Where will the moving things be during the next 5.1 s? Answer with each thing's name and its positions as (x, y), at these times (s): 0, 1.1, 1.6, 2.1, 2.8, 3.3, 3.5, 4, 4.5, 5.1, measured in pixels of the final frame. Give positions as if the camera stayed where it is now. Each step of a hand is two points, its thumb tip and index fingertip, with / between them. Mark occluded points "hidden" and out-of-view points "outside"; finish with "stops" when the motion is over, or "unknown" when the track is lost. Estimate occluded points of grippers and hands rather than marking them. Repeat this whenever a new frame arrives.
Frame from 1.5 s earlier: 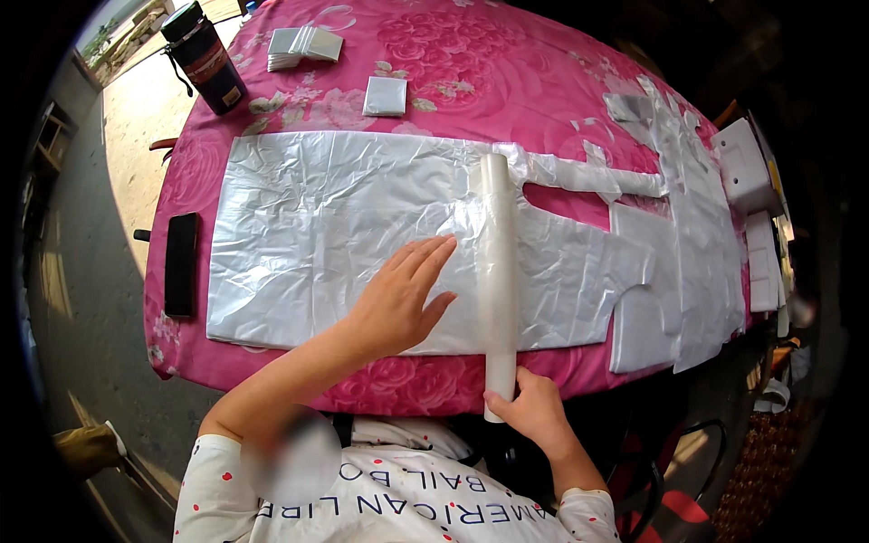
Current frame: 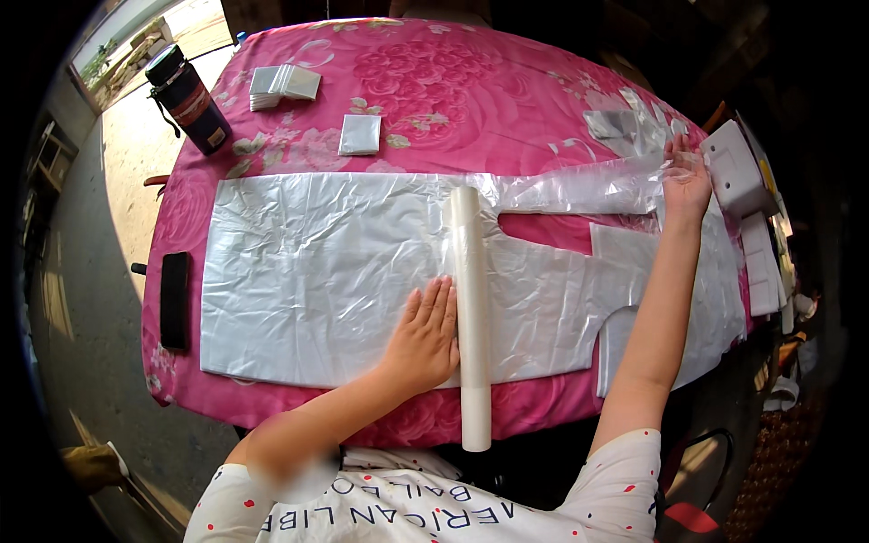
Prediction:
white plastic pipe: (472, 312) (471, 313) (463, 319) (303, 320) (232, 300) (278, 297) (302, 307) (313, 341) (319, 400) (321, 401)
translucent white plastic bag: (380, 274) (331, 271) (350, 279) (236, 306) (216, 287) (236, 283) (258, 288) (300, 308) (308, 365) (313, 367)
left hand: (453, 339)/(450, 292) (425, 266)/(421, 227) (415, 170)/(423, 186) (183, 340)/(200, 326) (255, 412)/(217, 373) (293, 424)/(288, 394) (309, 431)/(309, 403) (290, 399)/(313, 401) (295, 447)/(310, 448) (298, 453)/(309, 442)
right hand: (701, 158)/(690, 140) (404, 326)/(396, 284) (469, 350)/(463, 304) (288, 374)/(264, 340) (205, 300)/(210, 248) (224, 290)/(248, 258) (255, 305)/(273, 270) (280, 336)/(298, 304) (371, 221)/(370, 235) (373, 266)/(379, 269)

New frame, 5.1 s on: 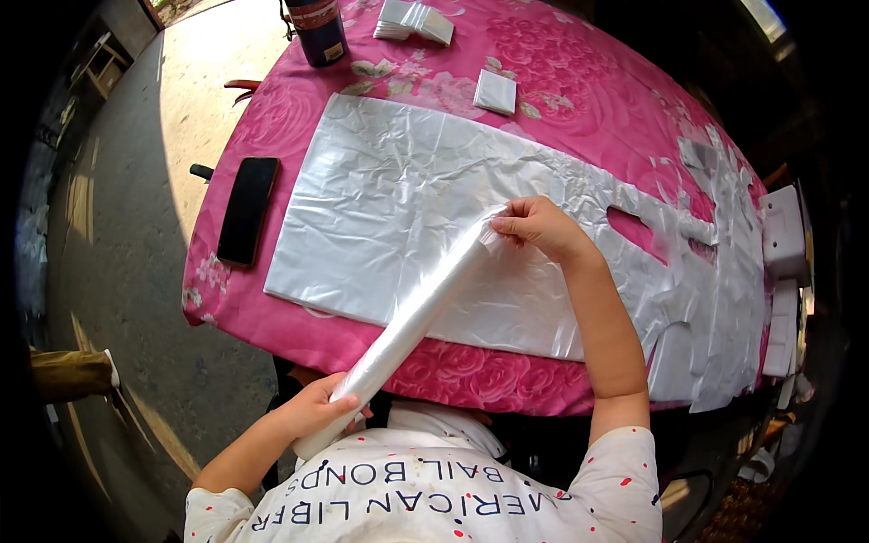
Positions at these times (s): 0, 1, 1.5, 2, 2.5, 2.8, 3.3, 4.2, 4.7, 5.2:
white plastic pipe: (390, 348) (462, 268) (457, 268) (511, 261) (479, 176) stops
translucent white plastic bag: (415, 310) (459, 245) (455, 243) (457, 269) (460, 261) (458, 259) (458, 269) (461, 241) (465, 240) (461, 283)
left hand: (360, 400)/(367, 389) (447, 334)/(458, 288) (441, 383)/(463, 317) (452, 401)/(466, 335) (443, 406)/(470, 367) (421, 392)/(436, 379) (416, 333)/(449, 306) (469, 339)/(457, 274) (443, 294)/(461, 256) (425, 326)/(457, 299)
right hand: (493, 222)/(494, 227) (503, 170)/(503, 174) (477, 300)/(479, 254) (538, 294)/(534, 253) (504, 194)/(490, 161) (476, 330)/(448, 308) (465, 317)/(453, 297) (474, 276)/(481, 275) (494, 271)/(475, 241) (479, 311)/(464, 300)

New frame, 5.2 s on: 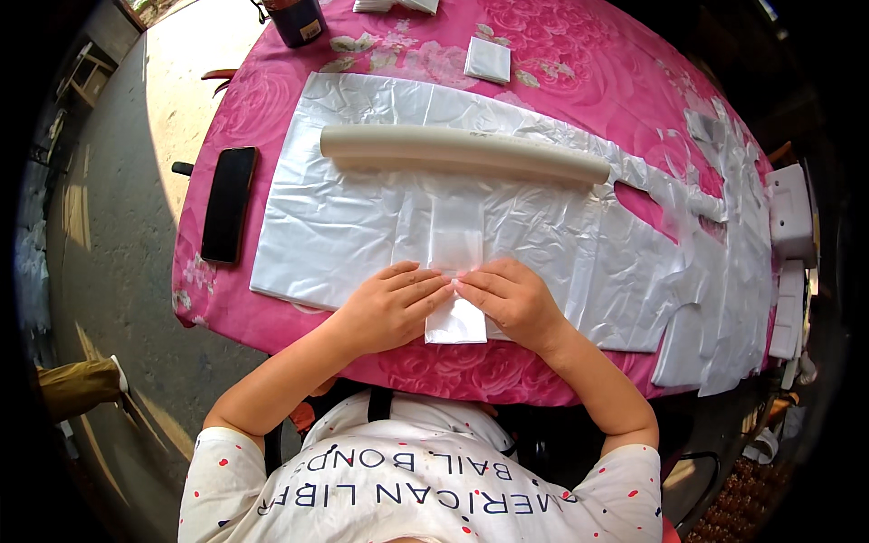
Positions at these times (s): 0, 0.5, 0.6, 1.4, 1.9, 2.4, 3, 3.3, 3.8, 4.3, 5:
white plastic pipe: (468, 148) (468, 148) (468, 148) (468, 148) (468, 148) (468, 148) (468, 148) (468, 148) (483, 222) (555, 266) (565, 274)
translucent white plastic bag: (456, 271) (459, 243) (455, 240) (463, 246) (447, 243) (472, 142) (493, 55) (504, 69) stops
translucent white plastic bag: (407, 210) (407, 210) (407, 210) (407, 210) (407, 210) (407, 210) (407, 210) (407, 210) (407, 210) (503, 218) (486, 217)
left hand: (421, 315)/(454, 285) (431, 270)/(420, 217) (432, 253)/(402, 192) (491, 295)/(452, 206) (393, 356)/(404, 323) (338, 392)/(347, 389) (384, 366)/(388, 330) (377, 359)/(379, 324) (462, 337)/(468, 266) (543, 349)/(563, 284) (556, 356)/(578, 299)
right hand: (478, 298)/(462, 287) (477, 251)/(479, 258) (474, 245)/(482, 265) (471, 262)/(488, 265) (428, 244)/(429, 201) (331, 401)/(314, 356) (503, 63)/(500, 64) (511, 79)/(533, 72) (521, 327)/(539, 269) (676, 290)/(690, 273) (705, 311)/(708, 314)

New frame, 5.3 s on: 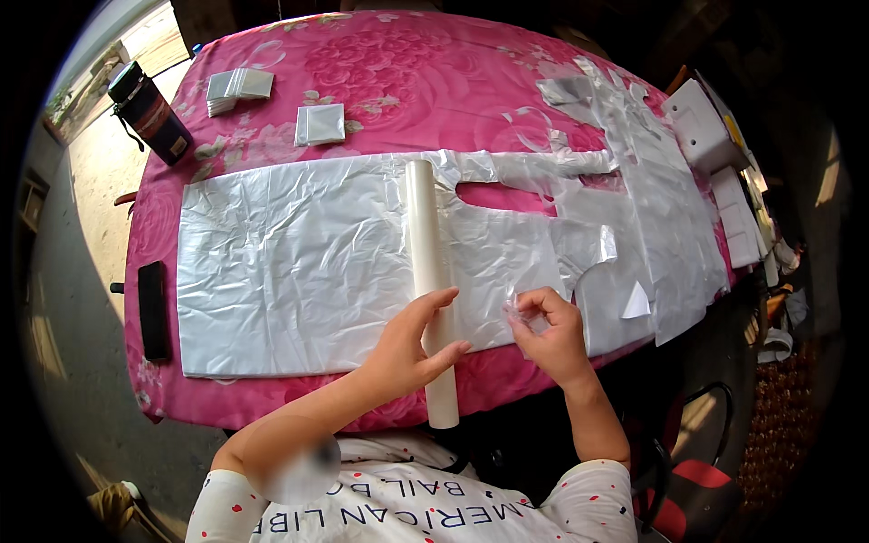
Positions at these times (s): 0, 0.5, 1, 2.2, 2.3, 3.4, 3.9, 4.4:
white plastic pipe: (433, 289) (434, 291) (455, 294) (445, 291) (445, 291) (445, 291) (444, 294) (366, 299)
translucent white plastic bag: (367, 261) (341, 267) (347, 263) (350, 259) (353, 258) (314, 239) (328, 255) (289, 266)
left hand: (463, 346)/(454, 286) (243, 298)/(247, 300) (312, 279)/(313, 245) (428, 311)/(421, 262) (430, 312)/(424, 262) (418, 290)/(412, 246) (380, 166)/(409, 189) (267, 222)/(279, 206)
right hand: (511, 320)/(520, 307) (427, 406)/(463, 390) (455, 402)/(477, 390) (594, 148)/(586, 138) (614, 152)/(606, 142) (304, 335)/(274, 277) (448, 321)/(444, 276) (311, 378)/(283, 332)

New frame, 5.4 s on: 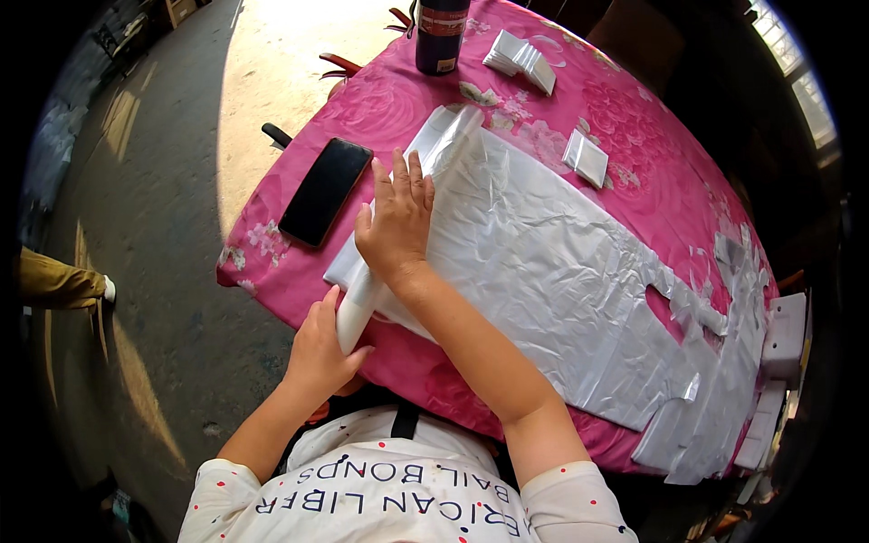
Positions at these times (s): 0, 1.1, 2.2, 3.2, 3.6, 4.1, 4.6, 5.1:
white plastic pipe: (395, 228) (523, 296) (418, 357) (477, 379) (514, 322) (517, 324) (562, 333) (572, 242)
translucent white plastic bag: (414, 194) (552, 267) (463, 331) (536, 307) (534, 298) (533, 297) (522, 299) (522, 309)
left hand: (366, 346)/(339, 292) (454, 415)/(471, 402) (375, 399)/(378, 395) (426, 387)/(444, 349) (484, 419)/(521, 367) (478, 419)/(517, 373) (476, 430)/(516, 390) (473, 430)/(511, 404)
right hand: (368, 209)/(387, 167) (529, 281)/(520, 250) (548, 265)/(539, 270) (613, 251)/(608, 252) (579, 230)/(574, 231) (531, 354)/(544, 316) (580, 370)/(593, 334) (582, 272)/(588, 238)

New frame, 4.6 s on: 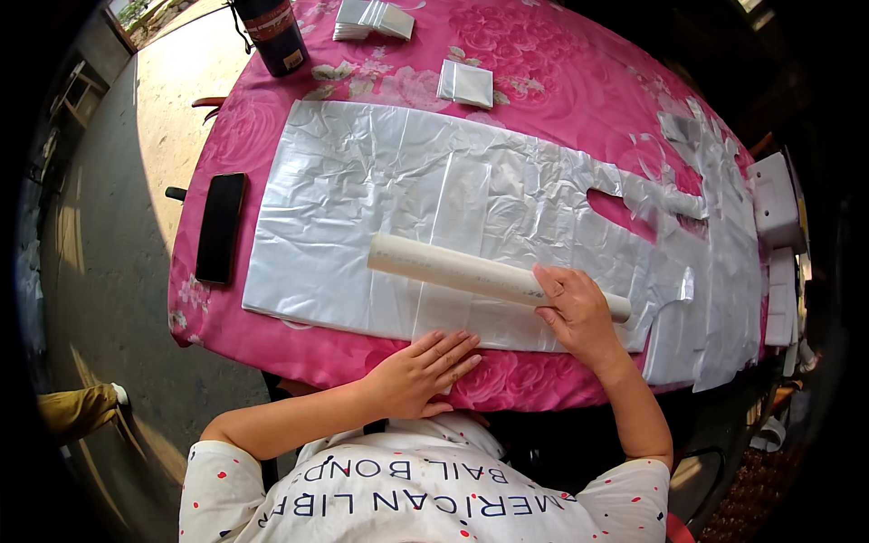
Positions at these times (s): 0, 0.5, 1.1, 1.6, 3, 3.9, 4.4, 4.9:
white plastic pipe: (500, 278) (476, 176) stops
translucent white plastic bag: (449, 255) (453, 265) (450, 273) (450, 280) (450, 293) (452, 260) (447, 261) (403, 371)
left hand: (450, 406)/(475, 353) (448, 407)/(475, 370) (425, 410)/(440, 381) (419, 322)/(439, 288) (419, 328)/(443, 306) (453, 284)/(432, 215) (489, 312)/(453, 227) (401, 406)/(413, 342)
right hand: (539, 310)/(535, 269) (502, 203)/(491, 165) (467, 332)/(446, 311) (472, 314)/(464, 301) (474, 321)/(461, 309) (465, 267)/(475, 285) (489, 292)/(498, 273) (454, 371)/(456, 347)

